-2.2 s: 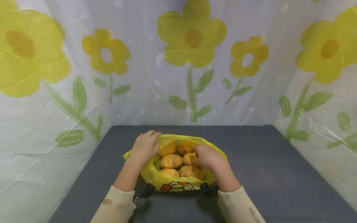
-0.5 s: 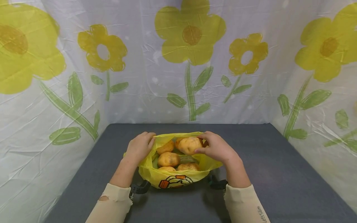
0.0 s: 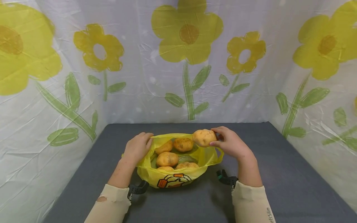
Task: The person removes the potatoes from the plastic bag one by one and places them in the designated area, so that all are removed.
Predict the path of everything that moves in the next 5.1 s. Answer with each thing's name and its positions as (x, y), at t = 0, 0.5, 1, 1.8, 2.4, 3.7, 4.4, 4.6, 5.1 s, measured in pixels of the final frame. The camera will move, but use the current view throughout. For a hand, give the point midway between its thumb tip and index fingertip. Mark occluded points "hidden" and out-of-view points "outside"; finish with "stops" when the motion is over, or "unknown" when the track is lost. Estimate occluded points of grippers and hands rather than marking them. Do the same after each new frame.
oval yellow potato: (204, 138) (214, 134) (217, 136) (218, 146) stops
right hand: (206, 136) (217, 134) (219, 136) (218, 146) (219, 146) (183, 154) (186, 168) (186, 168) (184, 166)

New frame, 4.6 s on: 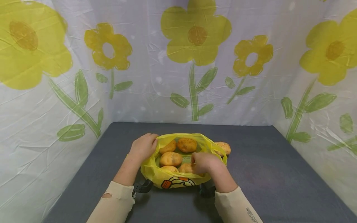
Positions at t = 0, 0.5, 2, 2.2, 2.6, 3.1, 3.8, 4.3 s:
long speckled potato: (188, 168) (188, 167) (202, 141) (211, 139) (226, 136) (238, 139) (240, 148) (240, 149)
right hand: (190, 168) (188, 166) (204, 140) (212, 137) (228, 135) (239, 137) (241, 148) (242, 148)

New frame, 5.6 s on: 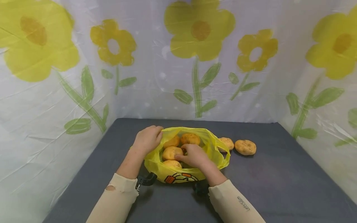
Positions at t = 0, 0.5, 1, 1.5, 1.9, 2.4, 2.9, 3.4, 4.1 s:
plump yellow potato: hidden (179, 146) (191, 138) (216, 131) (232, 136) (232, 148) (230, 156) (228, 156) (230, 158)

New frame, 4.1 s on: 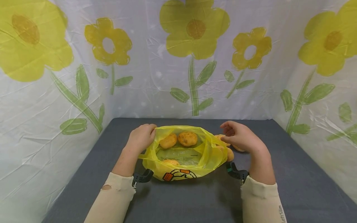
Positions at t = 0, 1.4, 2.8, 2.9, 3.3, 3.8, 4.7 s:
smooth yellow potato: (170, 164) (169, 163) (207, 134) (211, 135) (227, 135) (243, 147) (243, 153)
right hand: (216, 134) (172, 167) (208, 136) (212, 136) (228, 137) (244, 149) (245, 154)

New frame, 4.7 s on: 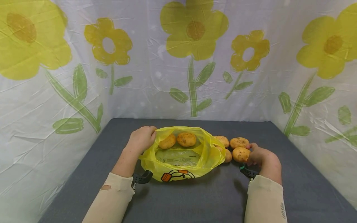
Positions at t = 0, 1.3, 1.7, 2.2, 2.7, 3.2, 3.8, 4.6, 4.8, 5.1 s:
dark-spotted potato: (186, 139) (186, 139) (186, 139) (186, 138) (186, 141) (185, 140) (184, 141) (182, 147) (182, 146) (201, 144)
right hand: (244, 156) (208, 127) (184, 139) (185, 140) (186, 141) (187, 141) (185, 141) (181, 146) (182, 145) (198, 144)

